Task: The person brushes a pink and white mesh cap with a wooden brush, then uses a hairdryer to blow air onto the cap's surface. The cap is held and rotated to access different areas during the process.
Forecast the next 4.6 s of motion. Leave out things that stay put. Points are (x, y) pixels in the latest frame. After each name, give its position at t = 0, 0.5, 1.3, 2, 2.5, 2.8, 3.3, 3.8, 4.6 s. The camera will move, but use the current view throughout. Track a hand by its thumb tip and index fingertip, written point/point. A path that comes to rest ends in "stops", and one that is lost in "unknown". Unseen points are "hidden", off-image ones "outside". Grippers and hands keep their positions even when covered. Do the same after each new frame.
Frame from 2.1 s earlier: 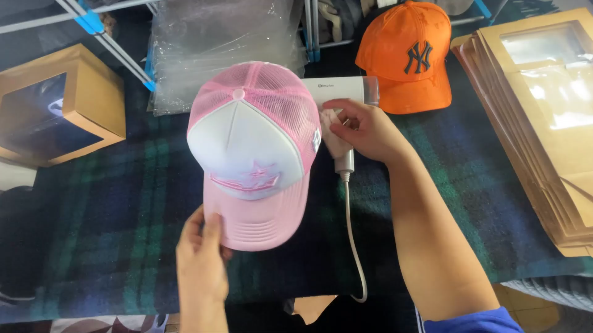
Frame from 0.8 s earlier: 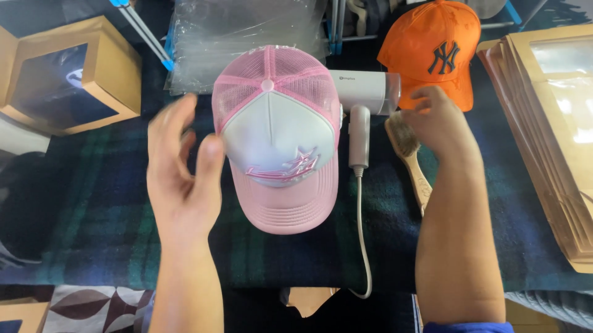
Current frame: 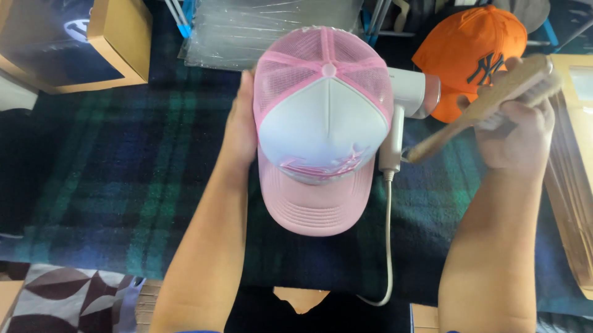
pink and white mesh cap: (321, 131) (316, 134) (303, 136) (291, 145) (298, 140) (305, 137) (310, 136) stops
wooden brush: (486, 106) (431, 115) (363, 117) (205, 149) (246, 173) (282, 184) (387, 121) (387, 129) (377, 208)
left hand: (244, 73)/(275, 60) (243, 73)/(267, 60) (237, 76)/(268, 64) (237, 80)/(264, 63) (247, 85)/(270, 65) (246, 82)/(272, 63) (243, 83)/(270, 63) (248, 80)/(278, 60) (243, 78)/(274, 61)
right hand: (502, 106)/(512, 61) (415, 138)/(421, 125) (408, 124)/(385, 109) (246, 114)/(231, 126) (301, 148)/(257, 177) (337, 159)/(285, 168) (433, 130)/(431, 122) (422, 164)/(403, 120) (363, 239)/(394, 195)

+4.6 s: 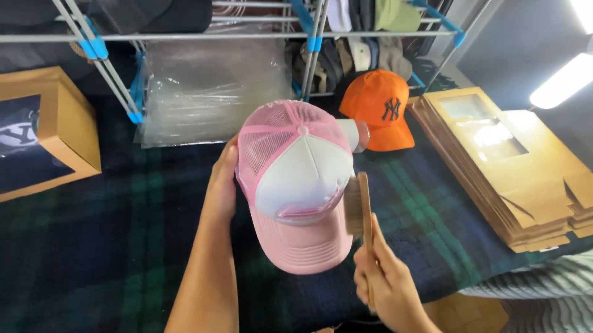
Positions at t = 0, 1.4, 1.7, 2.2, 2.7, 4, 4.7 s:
wooden brush: (365, 227) (366, 220) (353, 269) (335, 249) (305, 272) (316, 221) (316, 165)
left hand: (234, 146)/(250, 129) (232, 145)/(253, 131) (230, 148)/(250, 134) (231, 148)/(251, 132) (229, 148)/(249, 130) (234, 152)/(247, 131) (241, 157)/(237, 127)
right hand: (363, 256)/(373, 212) (364, 248)/(372, 210) (359, 301)/(365, 260) (356, 266)/(349, 246) (357, 272)/(304, 257) (368, 219)/(319, 223) (353, 180)/(328, 161)

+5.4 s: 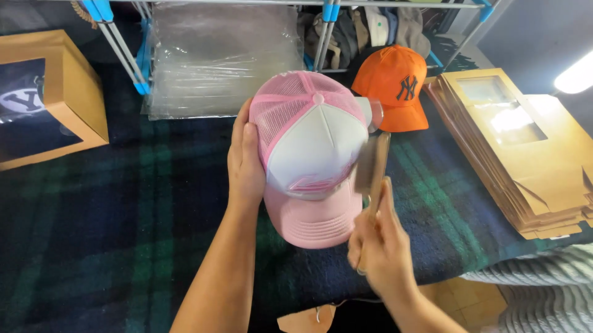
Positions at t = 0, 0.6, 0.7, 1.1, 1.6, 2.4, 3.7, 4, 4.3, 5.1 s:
wooden brush: (375, 185) (387, 177) (375, 189) (360, 195) (370, 226) (348, 260) (361, 194) (325, 205) (291, 131) (381, 150)
left hand: (248, 128)/(252, 105) (251, 129)/(256, 105) (251, 130)/(256, 105) (249, 128)/(254, 105) (252, 132)/(254, 107) (253, 132)/(256, 107) (248, 134)/(252, 109) (245, 131)/(254, 108) (225, 130)/(254, 107) (251, 139)/(252, 110)
right hand: (361, 228)/(383, 186) (372, 213)/(396, 171) (365, 223)/(390, 181) (350, 244)/(374, 196) (367, 249)/(381, 201) (367, 277)/(355, 260) (405, 203)/(366, 197) (379, 210)/(325, 208) (357, 156)/(288, 137) (385, 192)/(391, 152)

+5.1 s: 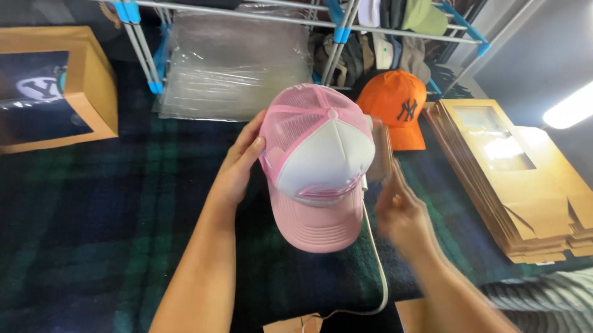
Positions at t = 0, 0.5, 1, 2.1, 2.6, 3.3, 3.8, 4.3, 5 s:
wooden brush: (384, 165) (378, 181) (378, 181) (386, 214) (360, 190) (312, 213) (377, 130) (379, 142) (381, 133)
right hand: (384, 205)/(393, 167) (369, 207)/(389, 173) (371, 205)/(386, 171) (410, 221)/(390, 217) (381, 211)/(355, 207) (371, 237)/(312, 221) (400, 153)/(381, 123) (393, 173)/(392, 143) (391, 142)/(380, 121)

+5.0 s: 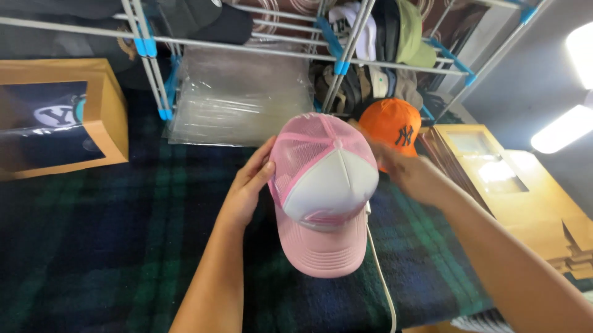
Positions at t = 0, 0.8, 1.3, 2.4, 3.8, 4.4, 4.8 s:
wooden brush: (380, 154) (367, 144) (343, 138) (288, 160) (272, 160) (262, 145) (260, 132)
left hand: (272, 159)/(273, 135) (271, 157)/(275, 133) (271, 159)/(275, 137) (212, 145)/(251, 127) (302, 175)/(296, 140) (256, 164)/(256, 141) (254, 151)/(257, 135)
right hand: (390, 162)/(379, 142) (399, 144)/(384, 132) (368, 120)/(348, 118) (327, 115)/(280, 142) (309, 154)/(311, 162) (360, 159)/(351, 151) (363, 160)/(350, 156)

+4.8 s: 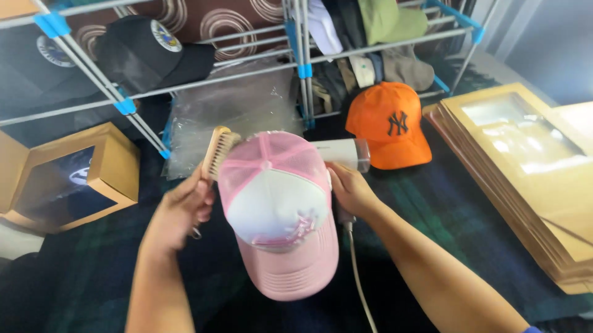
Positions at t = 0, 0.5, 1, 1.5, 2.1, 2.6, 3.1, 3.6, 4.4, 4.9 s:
pink and white mesh cap: (278, 213) (276, 213) (279, 214) (290, 217) (292, 216) (283, 213) (281, 212) (281, 212) (281, 214) (278, 209)
wooden brush: (211, 166) (227, 137) (301, 163) (341, 157) (346, 173) (287, 157) (217, 232) (218, 241) (276, 321) (323, 244)
left hand: (206, 186)/(211, 169) (219, 147)/(227, 130) (281, 169)/(294, 163) (330, 148)/(323, 145) (344, 157)/(342, 165) (260, 166)/(270, 151) (214, 249)/(202, 221) (221, 256)/(210, 231) outside/(266, 324) (314, 276)/(333, 244)
right hand: (328, 171)/(318, 167) (332, 183)/(315, 167) (328, 183)/(314, 167) (335, 231)/(341, 240) (336, 235)/(350, 242) (330, 234)/(347, 241) (326, 234)/(339, 242) (328, 235)/(339, 245) (332, 239)/(341, 249) (340, 243)/(342, 246)

